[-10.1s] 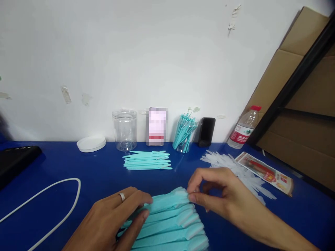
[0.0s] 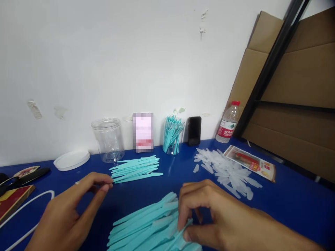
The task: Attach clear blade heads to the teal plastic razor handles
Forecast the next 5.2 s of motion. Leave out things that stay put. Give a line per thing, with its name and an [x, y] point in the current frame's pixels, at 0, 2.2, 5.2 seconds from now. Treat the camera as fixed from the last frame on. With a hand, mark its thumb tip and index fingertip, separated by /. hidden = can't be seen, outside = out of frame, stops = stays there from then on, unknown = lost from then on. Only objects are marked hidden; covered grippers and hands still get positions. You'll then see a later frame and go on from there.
left hand: [110, 188]/[110, 182] [116, 212]/[128, 186] unknown
right hand: [185, 236]/[182, 236] [203, 169]/[198, 171] unknown

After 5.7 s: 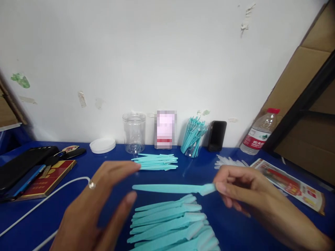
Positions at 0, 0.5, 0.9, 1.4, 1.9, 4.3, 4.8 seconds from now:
teal plastic razor handle: [174, 188] [172, 216] [169, 223] stops
teal plastic razor handle: [156, 168] [156, 168] [156, 168] [152, 172] [152, 175] hidden [188, 206]
clear plastic blade head: [209, 188] [200, 206] [199, 225] stops
right hand: [211, 190]/[219, 201] [200, 200]/[212, 211] [214, 170]/[225, 188] [227, 167]/[226, 168] [210, 166]/[212, 172] [247, 196]/[231, 201] [243, 201]/[234, 206]

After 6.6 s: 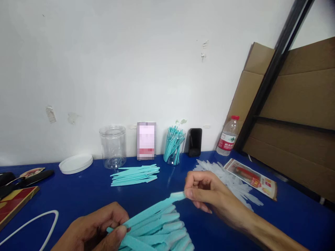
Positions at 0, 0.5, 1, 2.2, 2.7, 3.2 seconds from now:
teal plastic razor handle: [154, 208] [150, 214] [174, 164] [149, 198] stops
teal plastic razor handle: hidden hidden [142, 195] [128, 177] [127, 178] [129, 180]
clear plastic blade head: [178, 195] [178, 201] [187, 168] [168, 195] stops
right hand: [183, 196]/[190, 200] [181, 204]/[188, 210] [189, 169]/[192, 178] [172, 192]/[172, 197] [174, 197]/[173, 198] [174, 197]/[175, 199]

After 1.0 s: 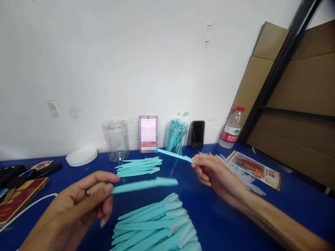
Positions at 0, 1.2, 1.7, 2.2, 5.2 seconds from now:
teal plastic razor handle: [175, 155] [152, 188] [149, 189] [151, 189] hidden
teal plastic razor handle: [144, 185] [130, 168] [130, 170] [131, 172] hidden
clear plastic blade head: [189, 160] [170, 185] [169, 186] [170, 186] hidden
left hand: [114, 186]/[114, 181] [113, 177]/[114, 177] [112, 178]/[116, 176] [116, 180]/[116, 178] unknown
right hand: [191, 160]/[193, 169] [174, 183]/[174, 187] [176, 187]/[175, 188] [176, 187]/[177, 189] [182, 174]/[183, 180]

